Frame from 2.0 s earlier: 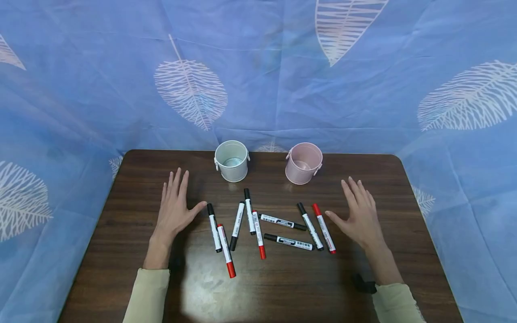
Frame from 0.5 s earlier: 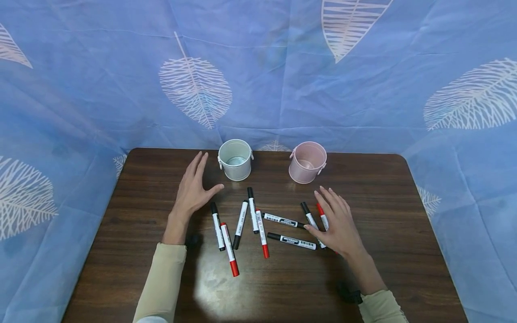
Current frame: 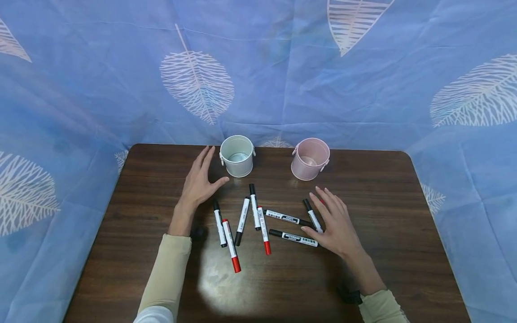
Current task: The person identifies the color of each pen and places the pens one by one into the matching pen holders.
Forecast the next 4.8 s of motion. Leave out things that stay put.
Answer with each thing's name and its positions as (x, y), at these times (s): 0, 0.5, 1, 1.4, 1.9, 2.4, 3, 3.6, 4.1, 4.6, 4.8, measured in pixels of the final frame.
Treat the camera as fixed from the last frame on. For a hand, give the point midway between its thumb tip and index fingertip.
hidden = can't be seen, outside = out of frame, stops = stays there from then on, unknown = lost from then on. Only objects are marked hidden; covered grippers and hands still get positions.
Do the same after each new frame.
white marker with black cap: (294, 238) (294, 238) (294, 238) (294, 238) (293, 238) (293, 237) (292, 221) (293, 188) (292, 177) (284, 163) (282, 159)
left hand: (227, 163) (232, 155) (237, 153) (240, 150) stops
right hand: (313, 212) (307, 217) (302, 226) (300, 233) (302, 241) (302, 240) (302, 224) (302, 190) (300, 177) (293, 163) (290, 158)

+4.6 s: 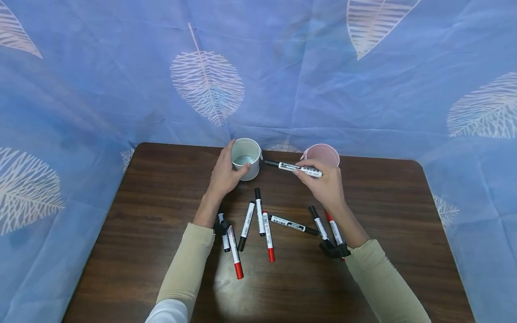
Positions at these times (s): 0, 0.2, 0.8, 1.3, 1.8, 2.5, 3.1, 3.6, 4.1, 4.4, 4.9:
white marker with black cap: (293, 168) (291, 164) (276, 155) (270, 150) (260, 147) (254, 149) (251, 153) (247, 159) stops
right hand: (302, 168) (299, 164) (284, 154) (277, 150) (268, 147) (262, 149) (259, 152) (260, 145) (270, 155) (272, 159) (277, 171)

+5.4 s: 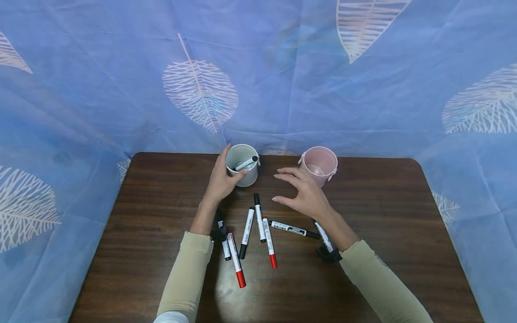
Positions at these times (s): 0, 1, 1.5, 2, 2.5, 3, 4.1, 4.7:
right hand: (280, 187) (298, 206) (304, 208) (315, 216) (324, 224) (330, 238) (336, 235) (342, 230)

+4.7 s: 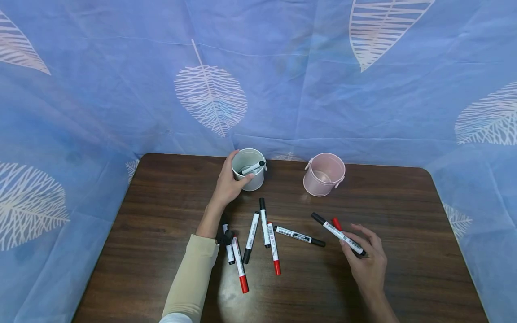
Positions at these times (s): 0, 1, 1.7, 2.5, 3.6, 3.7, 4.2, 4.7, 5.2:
white marker with black cap: (338, 234) (335, 214) (333, 202) (318, 180) (300, 171) (300, 169) (294, 165) (278, 160) (272, 158)
right hand: (349, 239) (346, 220) (346, 205) (333, 183) (312, 171) (310, 170) (306, 165) (289, 159) (281, 158)

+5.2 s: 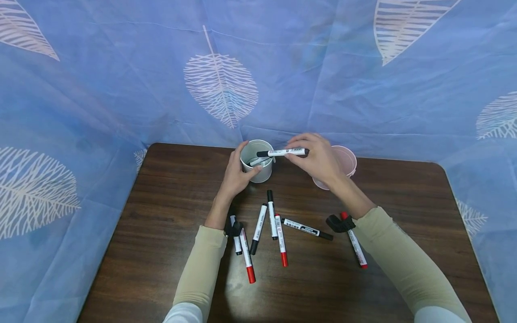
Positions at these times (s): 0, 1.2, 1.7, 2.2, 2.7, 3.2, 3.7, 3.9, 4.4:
white marker with black cap: (283, 153) (262, 158) stops
right hand: (291, 152) (271, 156) (267, 159) (261, 155) (273, 160) (280, 169) (287, 177) (291, 181) (293, 186)

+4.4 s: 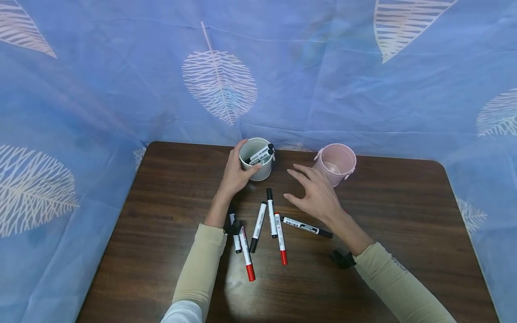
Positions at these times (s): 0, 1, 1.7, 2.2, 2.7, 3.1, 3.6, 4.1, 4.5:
white marker with black cap: (307, 227) (307, 227) (307, 227) (307, 227) (309, 224) (310, 223) (308, 207) (305, 199) (299, 188)
right hand: (292, 183) (304, 199) (307, 210) (307, 221) (308, 225) (309, 223) (308, 207) (305, 197) (299, 186)

